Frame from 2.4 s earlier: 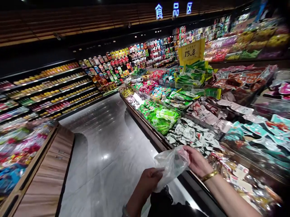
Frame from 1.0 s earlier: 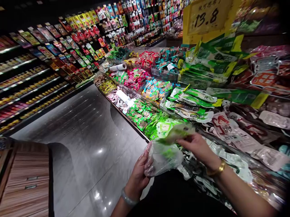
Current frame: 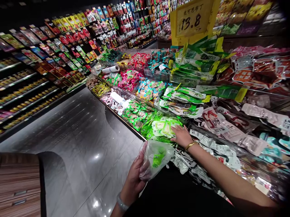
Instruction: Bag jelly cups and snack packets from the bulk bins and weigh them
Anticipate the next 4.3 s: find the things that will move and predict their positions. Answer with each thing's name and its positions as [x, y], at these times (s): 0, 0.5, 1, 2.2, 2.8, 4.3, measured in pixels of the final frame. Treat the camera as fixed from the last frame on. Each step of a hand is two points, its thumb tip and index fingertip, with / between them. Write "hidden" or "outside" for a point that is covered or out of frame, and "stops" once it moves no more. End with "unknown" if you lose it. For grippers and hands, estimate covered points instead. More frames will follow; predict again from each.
clear plastic bag: [157, 159] [155, 161] [157, 161] [151, 169] [152, 166] [149, 172]
small light green snack packet: [172, 128] [174, 127] [163, 153] hidden hidden hidden
small light green snack packet: hidden hidden hidden [169, 126] [179, 126] hidden
left hand: [143, 151]/[148, 144] [141, 154]/[146, 146] [146, 153]/[151, 145] [138, 160]/[142, 151] [140, 158]/[145, 149] [133, 165]/[138, 153]
right hand: [173, 138]/[172, 127] [183, 128]/[180, 122] [176, 156]/[165, 152] [170, 136]/[166, 128] [188, 125]/[185, 123] [163, 128]/[163, 125]

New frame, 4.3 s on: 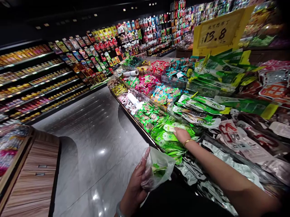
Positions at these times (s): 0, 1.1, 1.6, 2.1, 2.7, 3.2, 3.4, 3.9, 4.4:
clear plastic bag: [158, 169] [158, 165] [150, 168] [169, 153] [194, 133] [187, 135] [183, 133] [178, 125] [182, 132]
small light green snack packet: [171, 128] [162, 166] hidden hidden hidden hidden hidden hidden hidden
small light green snack packet: hidden hidden [170, 136] [180, 130] [229, 134] [207, 126] [188, 128] [183, 127] hidden
left hand: [145, 158]/[149, 150] [152, 155]/[155, 147] [140, 156]/[145, 150] unknown
right hand: [174, 133]/[174, 129] [162, 170]/[160, 165] [173, 144]/[171, 135] [182, 130]/[180, 130] [230, 137]/[223, 133] [212, 129]/[206, 123] [188, 132]/[185, 128] [177, 136]/[178, 119] [190, 129]/[186, 129]

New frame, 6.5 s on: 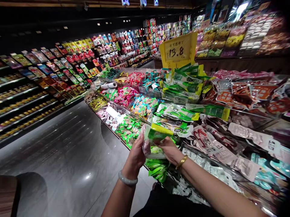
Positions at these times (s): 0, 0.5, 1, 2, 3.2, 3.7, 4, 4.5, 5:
clear plastic bag: hidden [153, 143] [157, 143] [163, 143] [161, 144] [158, 141] [158, 141] [158, 141] [157, 135]
long green packet with yellow end: [159, 133] [155, 141] [156, 142] hidden hidden hidden hidden hidden hidden
long green packet with yellow end: [182, 113] [182, 113] [182, 113] [175, 111] [170, 135] hidden hidden hidden hidden
right hand: [154, 143]/[154, 137] [153, 142]/[151, 141] [161, 151]/[161, 153] [179, 117]/[185, 111] [189, 130]/[187, 132] unknown

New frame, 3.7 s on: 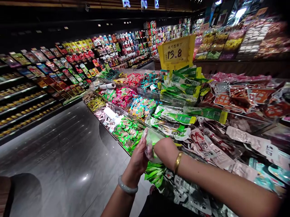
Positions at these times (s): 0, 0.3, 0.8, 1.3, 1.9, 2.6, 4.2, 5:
clear plastic bag: [153, 145] [153, 145] [153, 144] [152, 138] [159, 144] [160, 146] [153, 148] [157, 144]
long green packet with yellow end: [179, 117] [179, 117] [179, 117] [179, 117] [179, 117] [171, 114] [155, 147] hidden

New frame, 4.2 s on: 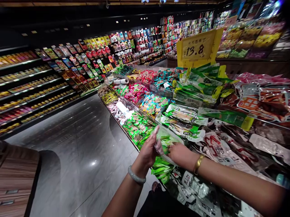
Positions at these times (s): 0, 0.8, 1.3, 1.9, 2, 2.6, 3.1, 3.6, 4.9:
clear plastic bag: [166, 145] [170, 141] [173, 157] outside outside hidden hidden hidden hidden
left hand: [156, 133]/[158, 127] [149, 128]/[154, 124] [135, 142]/[146, 133] outside outside unknown
right hand: [169, 156]/[167, 158] [187, 147]/[190, 148] [202, 156]/[201, 156] outside outside unknown

